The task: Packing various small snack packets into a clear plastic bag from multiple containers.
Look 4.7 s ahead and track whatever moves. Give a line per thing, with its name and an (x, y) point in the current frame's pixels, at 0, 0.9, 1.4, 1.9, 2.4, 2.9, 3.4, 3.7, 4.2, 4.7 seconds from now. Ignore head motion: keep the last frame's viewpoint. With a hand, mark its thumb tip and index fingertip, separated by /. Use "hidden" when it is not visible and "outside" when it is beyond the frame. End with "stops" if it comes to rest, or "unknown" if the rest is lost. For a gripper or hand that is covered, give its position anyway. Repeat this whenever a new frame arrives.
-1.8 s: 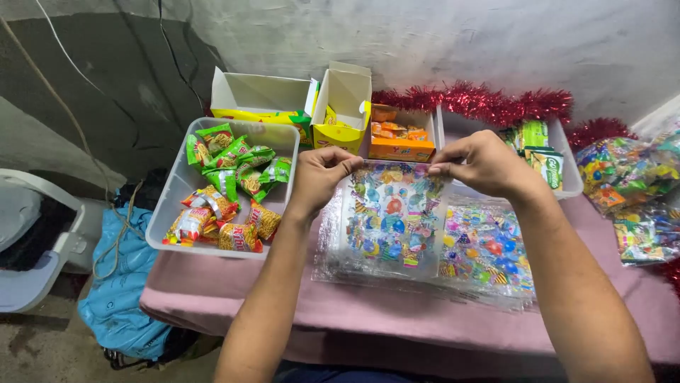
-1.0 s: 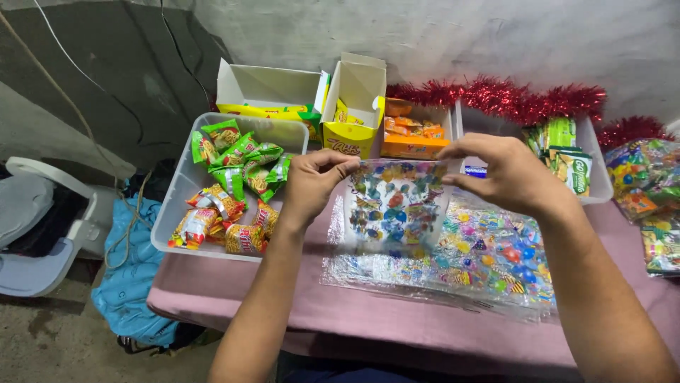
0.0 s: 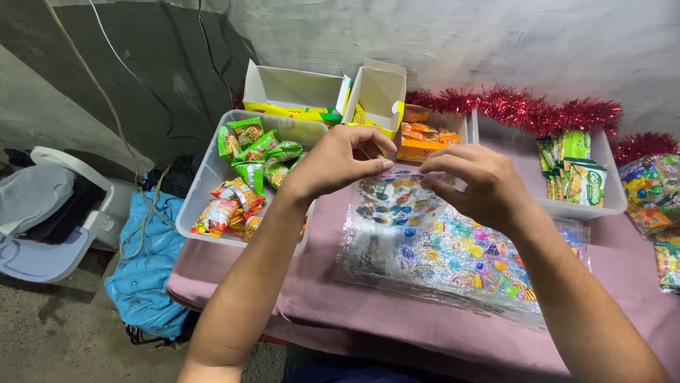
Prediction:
clear balloon-print plastic bag: (395, 197) (381, 195) (376, 191) (362, 194) (368, 193) (369, 193) stops
red and yellow snack packet: (288, 212) (288, 212) (288, 212) (293, 218) (291, 164) (331, 135) (352, 152) (356, 159) (362, 182) (357, 195)
left hand: (388, 168)/(395, 153) (382, 162)/(387, 142) (343, 160)/(345, 155) (286, 224)/(303, 197) (295, 174)/(292, 155) (332, 157)/(325, 110) (356, 158)/(357, 123) (366, 166)/(369, 142) (362, 173)/(370, 165) (370, 176)/(375, 166)
right hand: (427, 181)/(419, 171) (413, 200)/(408, 190) (404, 192)/(406, 186) (386, 194)/(390, 187) (398, 192)/(398, 189) (399, 194)/(397, 189) (398, 190)/(396, 184) stops

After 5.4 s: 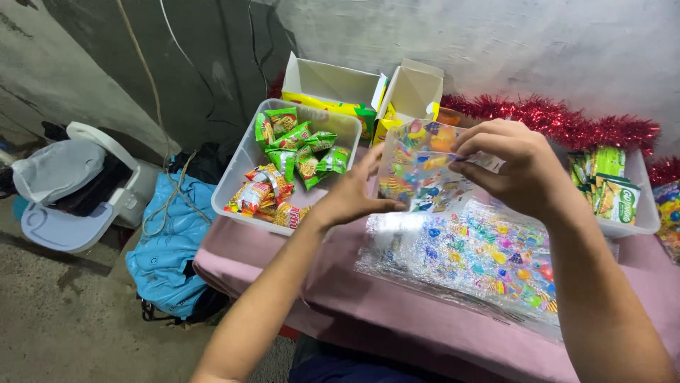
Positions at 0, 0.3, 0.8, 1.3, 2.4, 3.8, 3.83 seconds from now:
clear balloon-print plastic bag: (423, 168) (422, 169) (422, 174) (425, 178) (417, 189) (443, 180) (443, 180)
red and yellow snack packet: (396, 187) (394, 185) (394, 190) (397, 195) (394, 203) hidden hidden
bright green snack packet: (334, 161) (334, 161) (334, 161) (334, 161) (339, 137) (470, 140) (470, 142)
left hand: (406, 210)/(391, 142) (408, 206)/(404, 158) (407, 217)/(409, 188) (404, 200)/(397, 145) (329, 144)/(333, 133) (434, 181)/(410, 134) (433, 184)/(409, 137)
right hand: (450, 170)/(456, 163) (451, 175)/(460, 169) (449, 171)/(458, 166) (451, 178)/(463, 177) (443, 191)/(440, 186) (475, 148)/(481, 128) (477, 150)/(481, 131)

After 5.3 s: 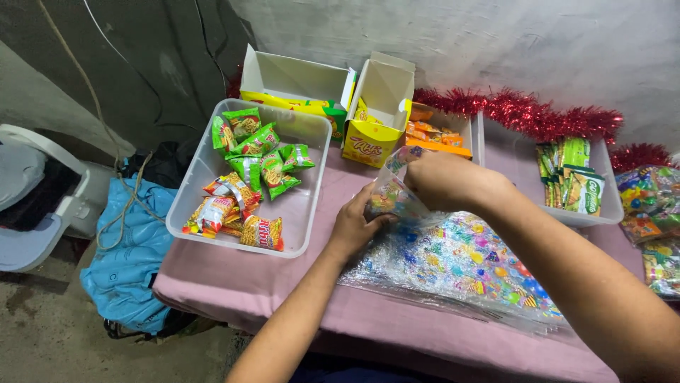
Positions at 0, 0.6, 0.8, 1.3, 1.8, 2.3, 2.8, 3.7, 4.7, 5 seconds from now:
bright green snack packet: hidden (412, 200) (409, 201) (409, 194) (409, 194) (403, 189) (405, 186) (406, 184) (413, 196) (412, 197)
long yellow snack bar: (362, 111) (362, 111) (362, 111) (362, 111) (362, 111) (368, 115) (372, 108) (380, 93) (475, 123) (474, 129)
left hand: (393, 221)/(378, 183) (400, 219)/(386, 191) (402, 220)/(389, 193) (398, 218)/(380, 190) (390, 220)/(374, 195) (388, 216)/(373, 196) (388, 212)/(374, 189) (389, 211)/(374, 189) (394, 216)/(380, 186) (393, 217)/(381, 187)
right hand: (415, 194)/(420, 195) (420, 173)/(431, 168) (419, 174)/(431, 170) (412, 161)/(427, 166) (398, 110)/(396, 110) (389, 132)/(361, 116) (375, 129)/(381, 125) (388, 94)/(384, 89) (476, 127)/(478, 109) (477, 129)/(474, 114)

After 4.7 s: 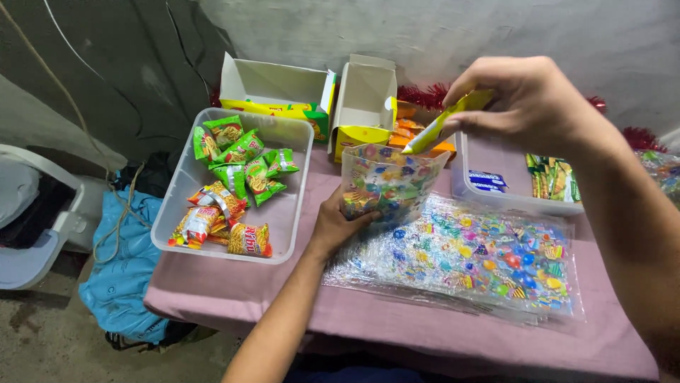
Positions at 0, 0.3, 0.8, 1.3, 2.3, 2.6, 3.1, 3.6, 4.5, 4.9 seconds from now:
long yellow snack bar: (444, 123) (443, 129) (448, 127) (437, 164) hidden hidden hidden hidden hidden hidden
small orange candy packet: hidden hidden hidden hidden hidden hidden hidden (433, 134) (437, 117) (414, 166)
right hand: (448, 126)/(449, 108) (449, 128)/(445, 114) (447, 129)/(452, 113) (443, 161)/(452, 152) (432, 187)/(434, 188) (431, 192)/(435, 189) (434, 164)/(437, 170) (437, 135)/(434, 130) (444, 108)/(435, 101) (410, 166)/(400, 166)

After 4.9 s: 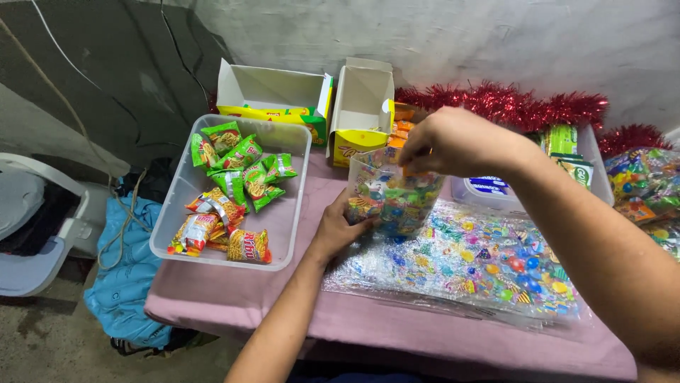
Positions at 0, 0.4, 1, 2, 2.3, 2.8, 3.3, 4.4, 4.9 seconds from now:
clear balloon-print plastic bag: (392, 196) (392, 198) (392, 203) (392, 199) (396, 197) (467, 197) (452, 207) (456, 209) (459, 215)
red and yellow snack packet: (363, 207) (362, 206) (362, 207) (363, 207) (368, 207) (433, 210) (423, 213) (424, 212) (427, 218)
bright green snack packet: (402, 199) (401, 201) hidden (403, 200) (429, 202) (477, 206) (462, 209) (466, 210) (474, 219)
blue snack bar: (489, 185) (489, 185) (489, 185) (489, 185) (489, 185) (489, 185) (489, 185) (532, 130) (484, 180)
left hand: (382, 222)/(372, 195) (384, 223)/(373, 193) (387, 225)/(373, 197) (385, 224)/(374, 198) (391, 225)/(377, 202) (448, 228)/(435, 200) (437, 230)/(425, 207) (438, 234)/(429, 207) (441, 237)/(434, 207)
right hand: (407, 170)/(397, 170) (408, 180)/(406, 185) (403, 179)/(402, 184) (371, 174)/(381, 174) (417, 204)/(416, 200) (519, 155)/(519, 152) (509, 179)/(503, 171) (549, 149)/(545, 121) (500, 184)/(487, 159)

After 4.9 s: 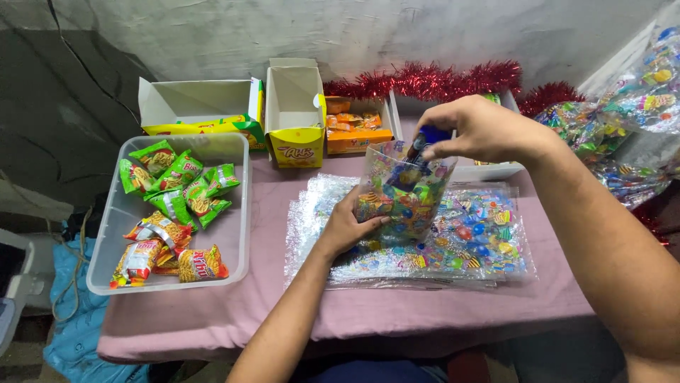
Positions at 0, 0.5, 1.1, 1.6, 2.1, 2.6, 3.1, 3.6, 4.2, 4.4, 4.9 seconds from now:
blue snack bar: (418, 157) (394, 187) (396, 199) (395, 202) (389, 200) (386, 199) (388, 198) (393, 201) hidden hidden hidden
green and white cracker packet: (501, 141) (501, 141) (501, 141) (501, 141) (501, 141) (492, 142) (503, 131) (440, 141) (412, 186) (411, 190) (408, 197)
right hand: (424, 158)/(410, 136) (404, 165)/(389, 167) (402, 181)/(403, 185) (394, 157)/(400, 174) (505, 141)/(501, 120) (483, 157)/(492, 127) (506, 137)/(505, 117) (427, 121)/(423, 98) (421, 181)/(397, 161) (412, 183)/(396, 177) (405, 197)/(398, 193)

